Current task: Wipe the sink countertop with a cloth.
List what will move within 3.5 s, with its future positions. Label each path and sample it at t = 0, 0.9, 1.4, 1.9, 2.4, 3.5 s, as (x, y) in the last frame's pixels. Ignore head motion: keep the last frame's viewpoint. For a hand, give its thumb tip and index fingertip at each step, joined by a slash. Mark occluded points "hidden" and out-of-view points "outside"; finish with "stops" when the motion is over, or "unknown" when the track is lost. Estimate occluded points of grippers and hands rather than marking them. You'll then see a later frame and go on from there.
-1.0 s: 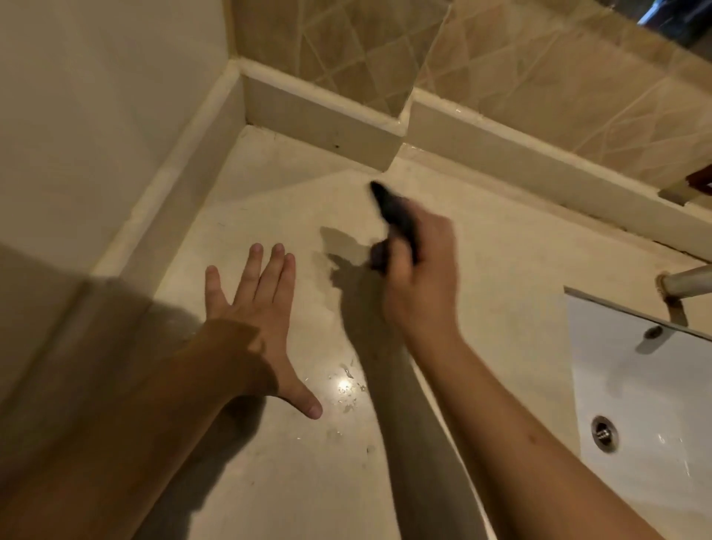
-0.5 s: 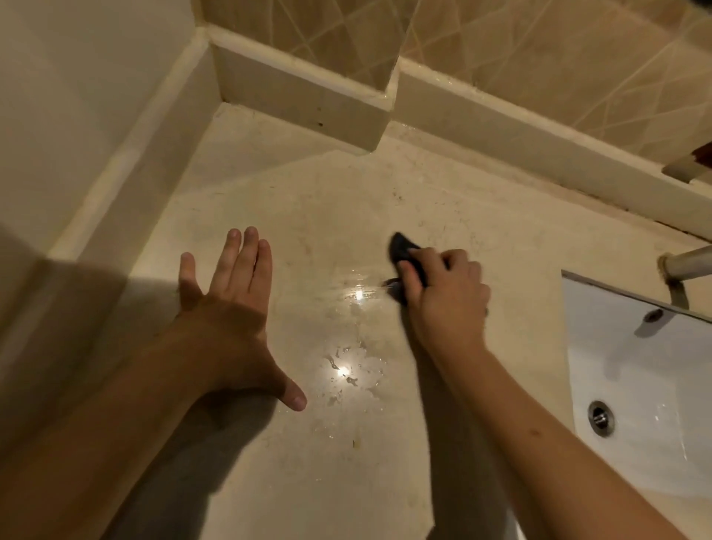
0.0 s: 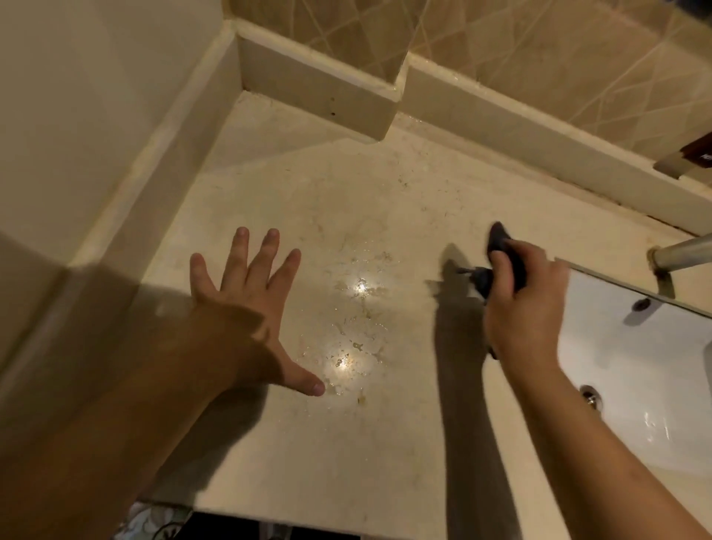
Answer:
dark cleaning cloth: (500, 267) (526, 321) (395, 295) (284, 406) (534, 417) (496, 432)
left hand: (325, 391)/(291, 238) (314, 435)/(282, 262) (265, 499)/(233, 300) (278, 514)/(266, 321) (334, 515)/(302, 328) (363, 538)/(292, 353)
right hand: (499, 258)/(503, 246) (528, 314)/(536, 318) (403, 287)/(407, 282) (276, 412)/(285, 393) (536, 416)/(536, 399) (498, 434)/(499, 421)

